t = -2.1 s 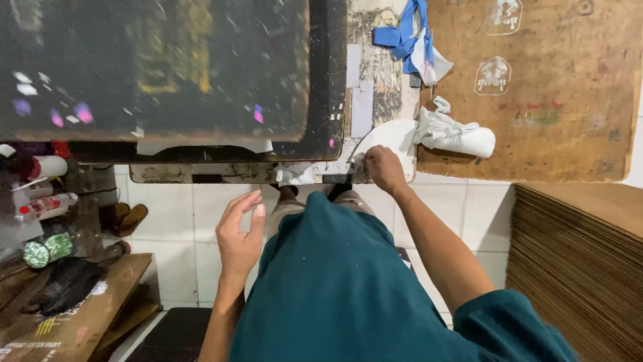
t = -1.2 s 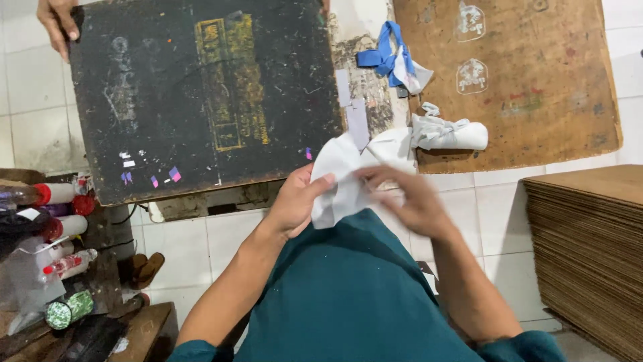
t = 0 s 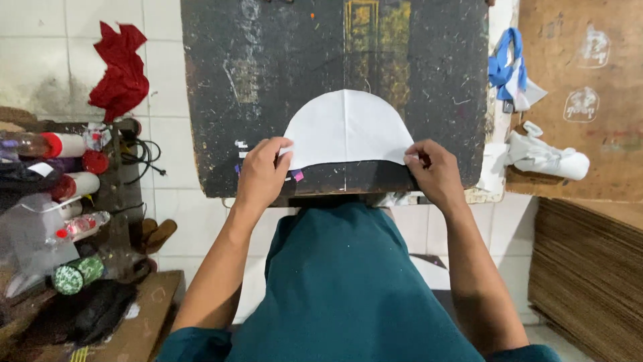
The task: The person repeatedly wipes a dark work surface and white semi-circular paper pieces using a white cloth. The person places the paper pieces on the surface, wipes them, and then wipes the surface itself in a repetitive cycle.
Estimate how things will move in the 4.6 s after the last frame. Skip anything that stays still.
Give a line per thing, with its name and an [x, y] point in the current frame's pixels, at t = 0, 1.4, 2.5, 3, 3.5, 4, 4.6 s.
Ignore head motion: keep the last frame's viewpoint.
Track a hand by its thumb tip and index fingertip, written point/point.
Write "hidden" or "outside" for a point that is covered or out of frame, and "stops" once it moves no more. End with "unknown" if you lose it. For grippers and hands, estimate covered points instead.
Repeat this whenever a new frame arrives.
white semicircular fabric piece: [347, 128] [346, 139] stops
white semicircular fabric piece: [492, 168] [492, 168] [492, 168] [492, 168] [492, 168] [471, 164] [593, 131]
left hand: [288, 156]/[292, 144] [371, 183]/[354, 130] [324, 215]/[301, 176] [316, 201]/[300, 176] [365, 162]/[349, 138] [393, 142]/[370, 112] [519, 180]/[499, 151]
right hand: [407, 160]/[409, 153] [409, 178]/[407, 172] [320, 155]/[314, 120] [379, 136]/[389, 102] [535, 154]/[540, 146] [464, 180]/[470, 178] [595, 155]/[601, 154]

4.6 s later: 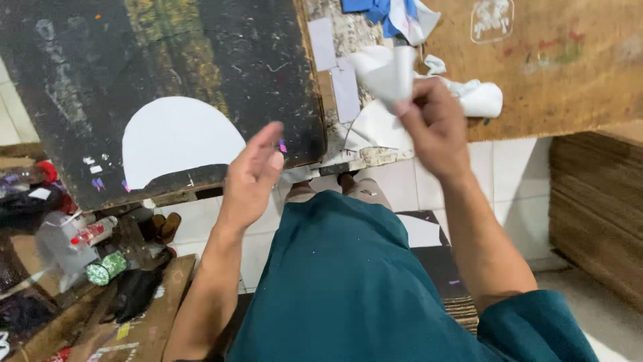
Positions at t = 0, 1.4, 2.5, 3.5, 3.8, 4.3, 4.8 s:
white semicircular fabric piece: [387, 73] [145, 194] outside [92, 10] [95, 10] [99, 9] [101, 11]
left hand: [280, 158]/[276, 125] [131, 177]/[150, 164] [36, 4]/outside outside outside outside outside
right hand: [403, 102]/[410, 99] [169, 176]/[173, 175] outside [181, 27]/[184, 23] [170, 20]/[174, 23] [173, 17]/[176, 22] [174, 18]/[179, 23]

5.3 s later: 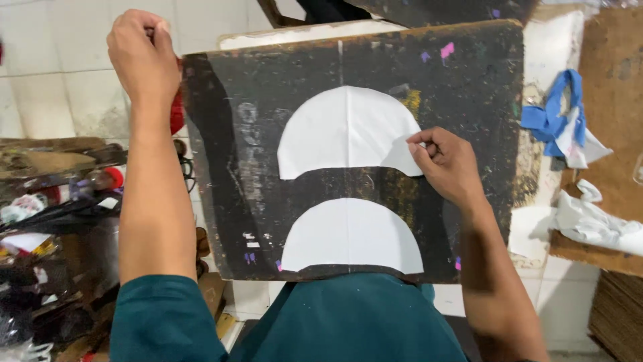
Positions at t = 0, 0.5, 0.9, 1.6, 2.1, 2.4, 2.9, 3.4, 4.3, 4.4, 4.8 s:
white semicircular fabric piece: [349, 129] [353, 129] [353, 128] [349, 87] [350, 97] stops
left hand: [155, 27]/[160, 31] [114, 48]/[116, 34] [285, 145]/[274, 140] [279, 109]/[280, 96] [278, 124]/[283, 117] [274, 124]/[279, 118] [275, 128]/[275, 121] [270, 136]/[270, 134] [418, 217]/[441, 172] [400, 176]/[400, 117] [328, 163]/[284, 119]
right hand: [416, 145]/[409, 145] [415, 147]/[410, 146] [415, 148]/[413, 141] [415, 113]/[414, 100] [421, 120]/[416, 112] [420, 121]/[416, 114] [414, 128]/[413, 121] [417, 128]/[414, 123] [457, 117]/[456, 108] [440, 114]/[431, 106] [321, 109]/[316, 62]

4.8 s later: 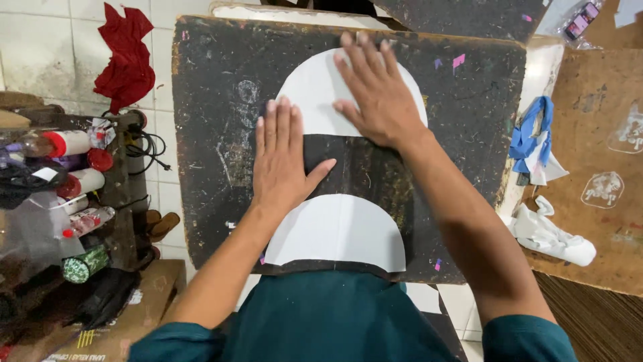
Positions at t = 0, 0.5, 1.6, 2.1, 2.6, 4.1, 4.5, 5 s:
white semicircular fabric piece: [501, 232] [501, 232] [501, 232] [491, 241] [596, 350] [338, 221] [338, 222] [336, 227]
left hand: [335, 159]/[294, 107] [322, 160]/[278, 116] [322, 300]/[308, 296] [443, 340]/[442, 330] [552, 342]/[572, 325] [288, 235]/[277, 201] [277, 251]/[282, 242] [271, 257]/[274, 253]
right hand: [333, 102]/[336, 52] [328, 193]/[323, 145] [514, 255]/[513, 246] [493, 240]/[495, 234] outside [397, 233]/[412, 209] [398, 258]/[398, 249] [397, 262]/[396, 255]

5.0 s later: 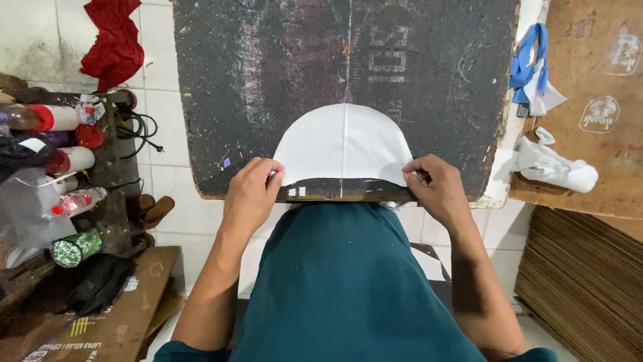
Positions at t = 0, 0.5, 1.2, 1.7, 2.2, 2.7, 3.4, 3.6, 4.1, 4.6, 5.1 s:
white semicircular fabric piece: [501, 173] [501, 173] [501, 173] [501, 173] [501, 173] [501, 173] [487, 174] [488, 175] [550, 179] [513, 235] [370, 214]
left hand: [279, 175]/[281, 173] [292, 170]/[277, 170] [384, 206]/[376, 150] [316, 211]/[279, 171] [376, 153]/[360, 108] [384, 219]/[360, 173] [410, 259]/[397, 239] [420, 261]/[409, 241] [470, 258]/[458, 231] [479, 223]/[480, 223] [348, 220]/[359, 208]
right hand: [406, 178]/[405, 171] [406, 185]/[404, 176] [415, 175]/[412, 159] [323, 134]/[330, 89] [396, 169]/[400, 136] [520, 191]/[521, 182] [453, 190]/[458, 184] [456, 190]/[457, 184] [563, 183]/[563, 184] [530, 284]/[523, 274] [421, 211]/[402, 193]

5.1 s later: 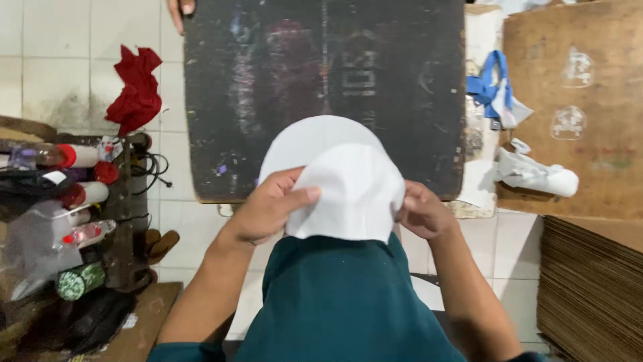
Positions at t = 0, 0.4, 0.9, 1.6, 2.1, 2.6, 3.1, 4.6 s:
white semicircular fabric piece: [348, 194] [327, 85] [324, 19] [325, 18] outside [326, 14] [327, 21] [323, 19]
left hand: [323, 190]/[334, 181] [281, 85]/[288, 76] [270, 37]/[272, 19] [269, 35]/[272, 34] [266, 17]/[267, 13] [264, 37]/[266, 34] [292, 34]/[281, 18] [298, 72]/[260, 35]
right hand: [400, 201]/[383, 187] [388, 85]/[389, 89] [390, 53]/[394, 39] [390, 47]/[387, 43] [396, 28]/[394, 20] [394, 50]/[391, 43] [390, 53]/[390, 43] [318, 12]/outside

